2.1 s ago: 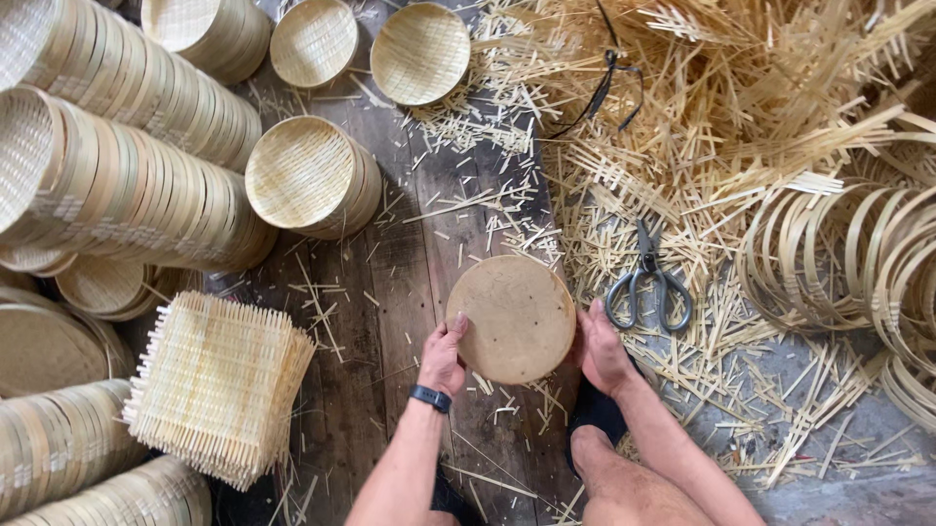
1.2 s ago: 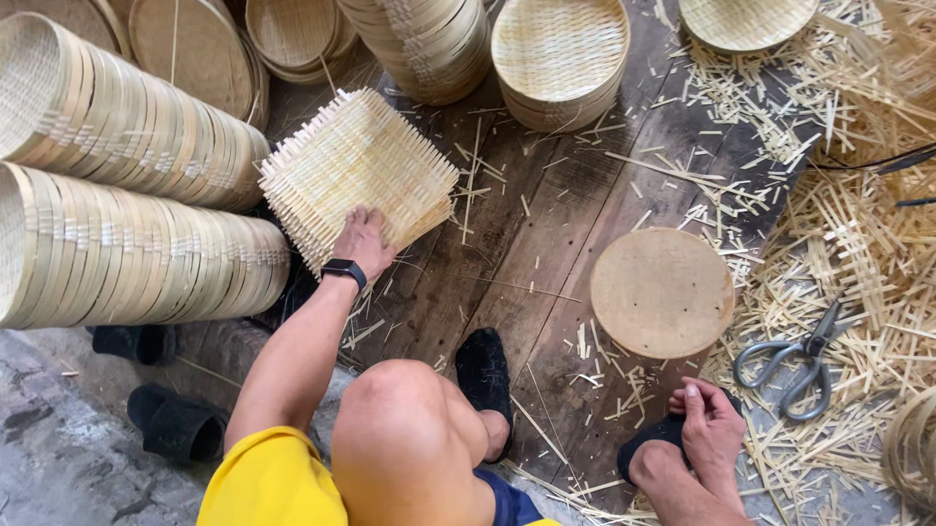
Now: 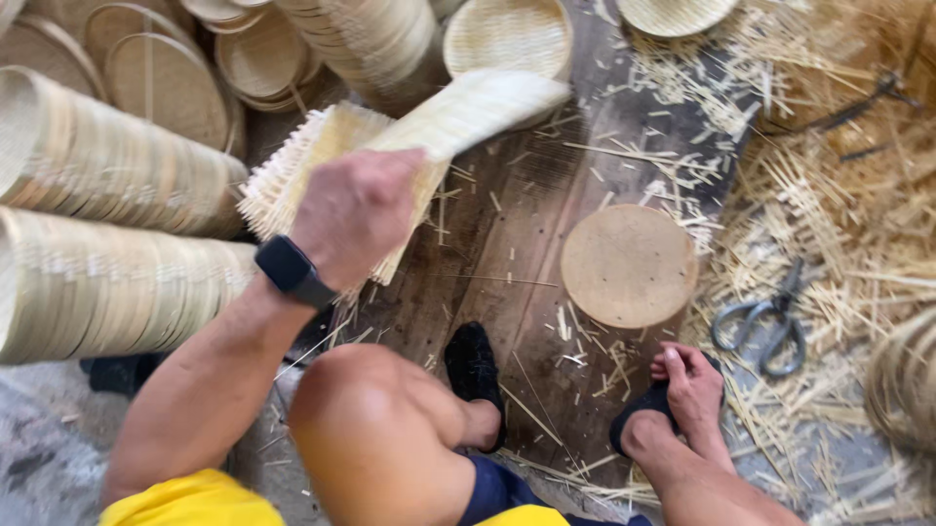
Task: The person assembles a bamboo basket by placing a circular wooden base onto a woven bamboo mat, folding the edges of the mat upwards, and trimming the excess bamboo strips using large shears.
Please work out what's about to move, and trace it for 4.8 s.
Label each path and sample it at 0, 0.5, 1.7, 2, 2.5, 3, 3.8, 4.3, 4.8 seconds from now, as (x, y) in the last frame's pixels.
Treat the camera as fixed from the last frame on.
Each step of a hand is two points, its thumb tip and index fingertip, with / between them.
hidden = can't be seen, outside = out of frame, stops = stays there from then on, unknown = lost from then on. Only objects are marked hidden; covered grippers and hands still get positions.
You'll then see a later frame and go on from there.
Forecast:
woven bamboo mat: (465, 117) (629, 279) (629, 268) (627, 264) (620, 260) (619, 259) (635, 265) stops
thin bamboo hoop: hidden hidden hidden hidden outside outside outside (804, 398) (725, 409)
left hand: (397, 175)/(411, 160) (593, 336)/(611, 311) (612, 334)/(650, 291) (612, 339)/(653, 292) (610, 336)/(654, 286) (608, 334)/(651, 283) (714, 316)/(712, 250) (740, 255)/(767, 258) (682, 185)/(656, 264)
right hand: (670, 353)/(662, 346) (688, 308)/(691, 305) (725, 312)/(739, 307) outside outside outside outside (793, 311)/(818, 269) (695, 271)/(710, 268)

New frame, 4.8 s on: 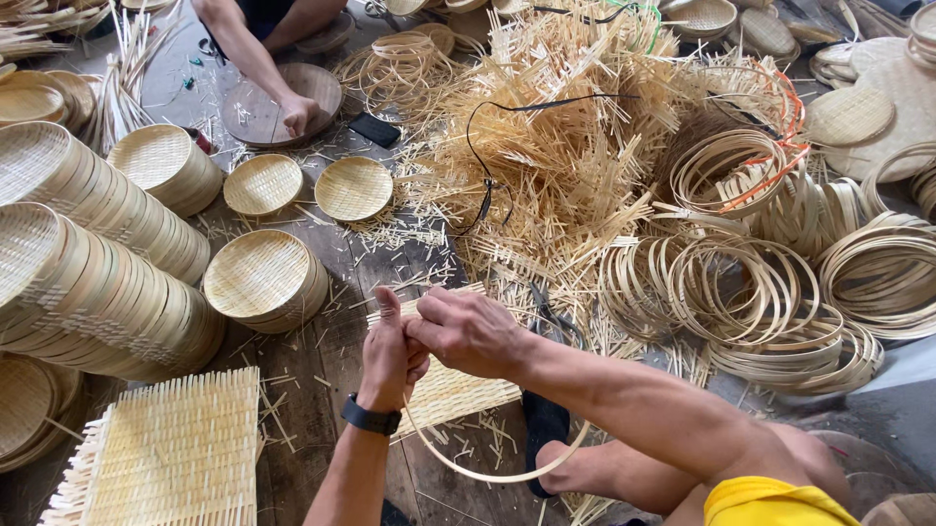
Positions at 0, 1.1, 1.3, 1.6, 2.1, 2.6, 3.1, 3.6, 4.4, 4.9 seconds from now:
thin bamboo hoop: (494, 402) (440, 342) (424, 322) (435, 342) (439, 356) (439, 357) (439, 358) (440, 361) (443, 347) (437, 350)
left hand: (375, 293)/(400, 346) (361, 308)/(363, 334) (344, 314)/(360, 325) (381, 347)/(374, 337) (387, 368)/(381, 356) (389, 371)/(384, 362) (388, 370)/(384, 363) (387, 372)/(383, 366) (423, 307)/(422, 309) (422, 302)/(420, 314)
right hand: (415, 333)/(420, 326) (487, 272)/(497, 298) (480, 295)/(475, 306) (481, 321)/(487, 318) (482, 337)/(488, 329) (484, 339)/(488, 331) (484, 339)/(488, 333) (477, 339)/(485, 327) (416, 401)/(409, 366) (433, 300)/(433, 298)

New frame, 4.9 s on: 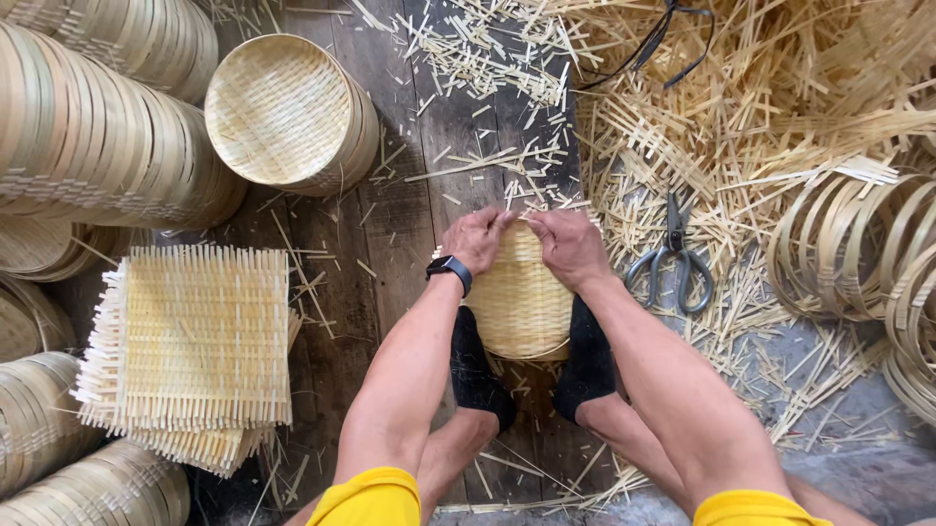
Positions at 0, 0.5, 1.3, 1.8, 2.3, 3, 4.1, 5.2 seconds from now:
round wooden mold: hidden hidden hidden hidden (532, 305) (541, 310) (561, 318) (552, 321)
woven bamboo mat: (519, 288) (522, 287) (511, 292) (531, 281) (522, 287) (530, 301) (546, 314) (539, 319)
thin bamboo hoop: (519, 288) (523, 287) (511, 296) (532, 300) (529, 305) (539, 310) (559, 319) (552, 323)
large metal shears: (673, 251) (673, 251) (673, 251) (673, 251) (672, 257) (689, 303) (643, 290) (620, 284)
left hand: (512, 210)/(504, 217) (509, 207)/(490, 205) (453, 253)/(452, 264) (529, 285)/(521, 252) (548, 362)/(512, 325) (558, 342)/(564, 276) (571, 351)/(568, 276) (580, 350)/(576, 286)
right hand: (530, 220)/(529, 212) (520, 192)/(518, 201) (467, 230)/(487, 228) (827, 300)/(835, 299) (653, 293)/(694, 272) (663, 342)/(679, 330) (657, 287)/(672, 285) (628, 293)/(656, 276)

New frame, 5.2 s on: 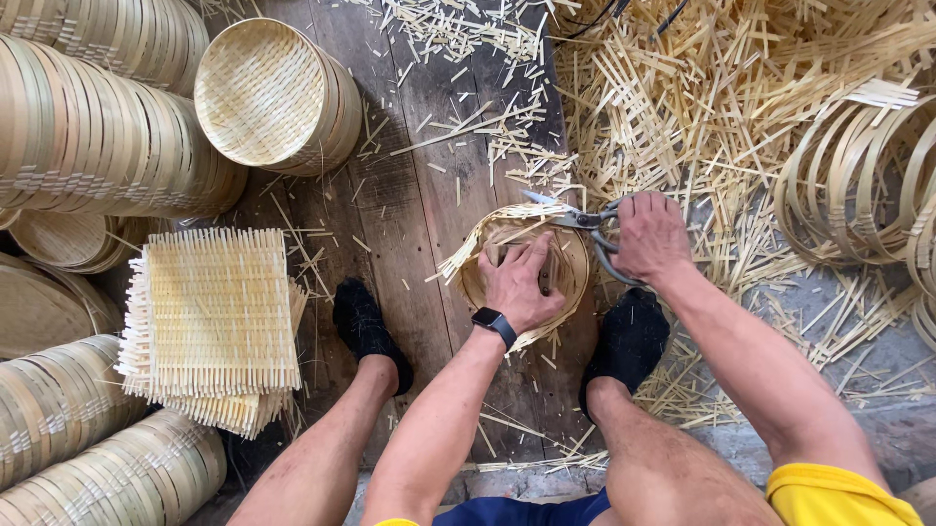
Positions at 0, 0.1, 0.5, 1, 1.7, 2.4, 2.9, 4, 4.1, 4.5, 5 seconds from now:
round wooden mold: (524, 267) (519, 269) (518, 267) (512, 268) (516, 270) (506, 268) (513, 271) (514, 284) (513, 285) (513, 277) (522, 284)
woven bamboo mat: (524, 269) (519, 271) (518, 268) (512, 270) (515, 270) (505, 266) (513, 268) (514, 284) (513, 285) (513, 276) (527, 281)
thin bamboo hoop: (524, 269) (519, 271) (518, 268) (512, 270) (516, 270) (505, 269) (513, 271) (514, 284) (513, 285) (513, 276) (527, 281)
large metal shears: (591, 224) (593, 225) (589, 222) (597, 228) (591, 225) (598, 232) (599, 231) (567, 230) (572, 232) (688, 173) (688, 181)
left hand: (554, 295)/(546, 230) (549, 300)/(546, 238) (544, 305)/(551, 251) (538, 298)/(555, 275) (536, 300)/(508, 227) (546, 285)/(492, 229) (540, 297)/(538, 242) (545, 322)/(544, 310) (542, 323)/(542, 316) (545, 258)/(527, 240) (530, 220)/(520, 218)
right hand: (608, 234)/(635, 213) (632, 224)/(645, 226) (627, 223)/(637, 219) (633, 228)/(644, 228) (605, 239)/(634, 221) (630, 241)/(650, 229) (631, 231)/(645, 225) (593, 248)/(611, 212) (601, 238)/(619, 222) (675, 210)/(723, 189) (576, 259)/(588, 252)

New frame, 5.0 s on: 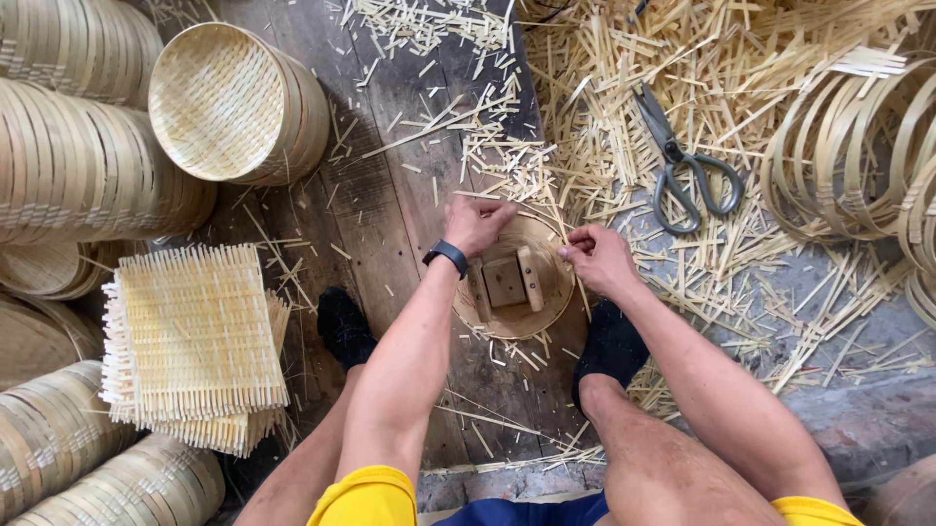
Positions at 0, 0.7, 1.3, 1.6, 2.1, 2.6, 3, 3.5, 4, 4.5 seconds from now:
round wooden mold: (509, 279) (509, 279) (510, 275) (506, 258) (504, 261) (499, 257) (519, 243) (533, 241) (505, 271) (523, 290)
woven bamboo mat: (513, 273) (508, 274) (516, 278) (512, 258) (509, 259) (485, 253) (501, 221) (503, 220) (398, 241) (442, 256)
thin bamboo hoop: (513, 273) (508, 274) (516, 278) (512, 258) (509, 259) (485, 253) (501, 221) (503, 220) (398, 241) (442, 256)
left hand: (512, 211)/(502, 209) (443, 219)/(440, 226) (448, 261)/(450, 257) (476, 298)/(483, 295) (504, 308)/(506, 300) (459, 291)/(453, 275) (463, 256)/(459, 222) (451, 225)/(450, 197) (302, 222)/(321, 221) (363, 211)/(375, 206)
right hand: (562, 249)/(573, 241) (633, 182)/(622, 191) (572, 256)/(567, 256) (562, 271)/(564, 287) (559, 277)/(556, 288) (533, 294)/(577, 205) (514, 256)/(563, 202) (544, 255)/(564, 207) (542, 275)/(536, 241) (553, 276)/(557, 254)

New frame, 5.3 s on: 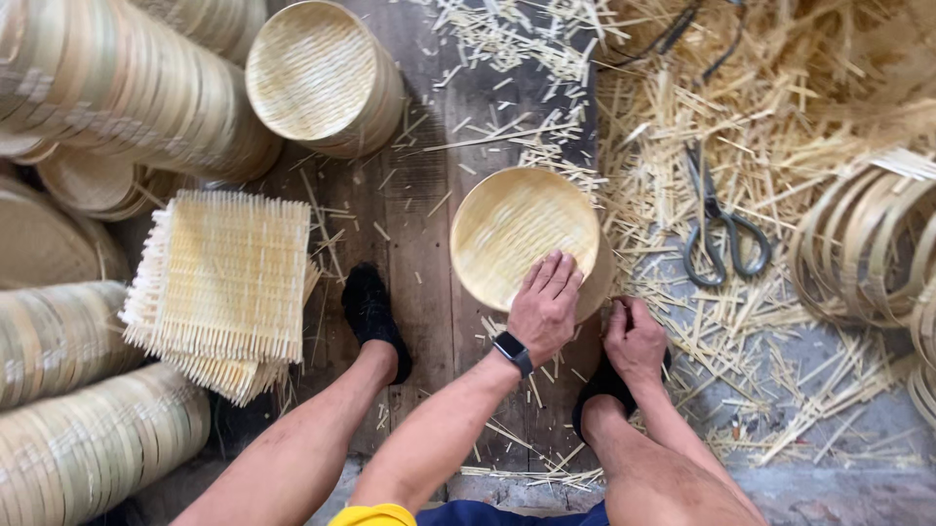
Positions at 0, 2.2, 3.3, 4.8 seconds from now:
woven bamboo mat: (524, 238) (307, 52) stops
thin bamboo hoop: (524, 238) (307, 52) stops
woven bamboo mat: (234, 276) (301, 159) (547, 243) (514, 224)
left hand: (570, 293)/(577, 266) (317, 245)/(306, 226) (481, 251)/(474, 240) (512, 312)/(526, 251)
right hand: (617, 302)/(619, 299) (611, 267)/(615, 266) (608, 259)/(616, 251) (743, 238)/(764, 229)

